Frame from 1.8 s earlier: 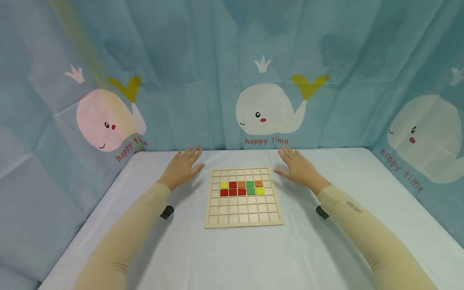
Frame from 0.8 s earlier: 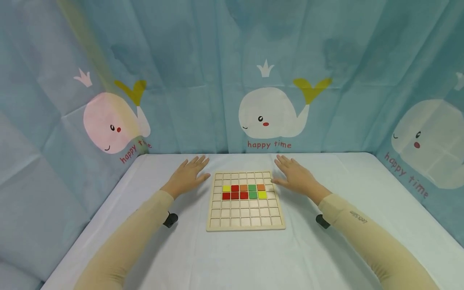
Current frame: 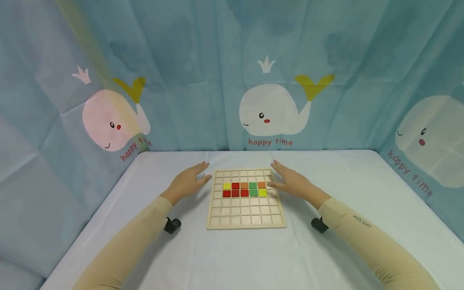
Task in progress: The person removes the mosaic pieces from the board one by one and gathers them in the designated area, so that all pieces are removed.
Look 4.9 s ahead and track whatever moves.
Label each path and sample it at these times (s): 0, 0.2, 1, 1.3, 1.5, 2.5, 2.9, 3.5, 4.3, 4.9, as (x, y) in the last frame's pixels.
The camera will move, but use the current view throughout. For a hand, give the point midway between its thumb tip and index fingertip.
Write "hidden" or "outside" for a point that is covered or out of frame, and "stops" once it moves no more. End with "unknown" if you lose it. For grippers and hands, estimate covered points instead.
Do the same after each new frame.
left hand: (204, 171) (204, 171) (204, 178) (205, 178) (204, 179) (208, 185) (209, 187) stops
right hand: (266, 175) (265, 175) (263, 180) stops

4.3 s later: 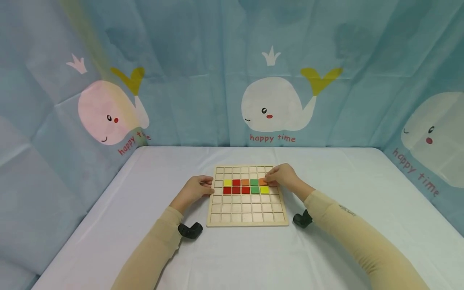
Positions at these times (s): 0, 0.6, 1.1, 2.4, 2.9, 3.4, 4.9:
orange square tile: (263, 182) (263, 182) (269, 179) (290, 177) (290, 178) (289, 178) hidden
right hand: (261, 179) (262, 179) (267, 176) (289, 175) (289, 175) (290, 175) (271, 175)

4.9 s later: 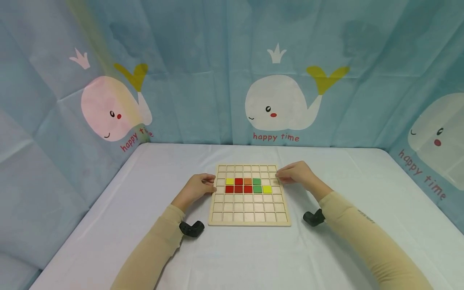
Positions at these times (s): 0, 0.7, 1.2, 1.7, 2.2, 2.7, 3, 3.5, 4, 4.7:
right hand: (274, 174) (262, 177) (257, 179) (256, 180) (255, 180) (255, 179) (254, 178) (253, 178) (258, 177) (264, 177)

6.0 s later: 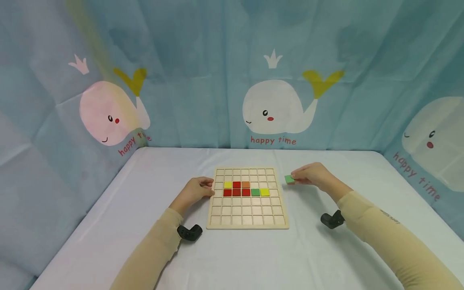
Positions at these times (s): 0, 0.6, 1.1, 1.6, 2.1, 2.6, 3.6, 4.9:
green square tile: (289, 179) (301, 179) stops
right hand: (288, 175) (300, 176) (303, 177) (303, 177) (304, 178) (300, 170) (260, 171) (244, 184)

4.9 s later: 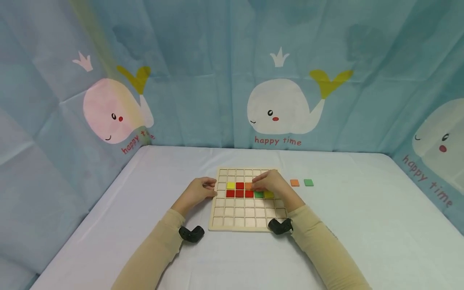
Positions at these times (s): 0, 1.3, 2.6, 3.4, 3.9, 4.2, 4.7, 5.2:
orange square tile: (249, 185) (248, 185) (254, 179) (265, 178) (285, 176) (293, 178) (306, 175) (318, 176)
right hand: (248, 185) (246, 183) (252, 178) (264, 175) (285, 174) (294, 176) (306, 173) (318, 174)

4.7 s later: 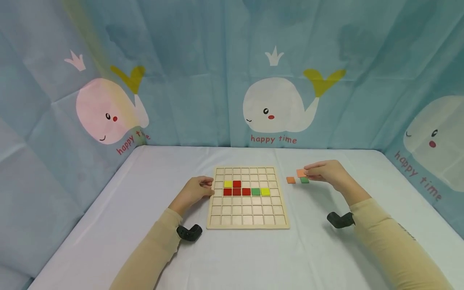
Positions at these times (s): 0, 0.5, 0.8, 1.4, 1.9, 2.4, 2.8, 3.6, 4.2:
orange square tile: (302, 172) (314, 173) (318, 174) (318, 178) stops
right hand: (302, 171) (314, 171) (318, 172) (318, 177) (318, 178) (318, 178) (305, 171) (267, 173) (249, 178)

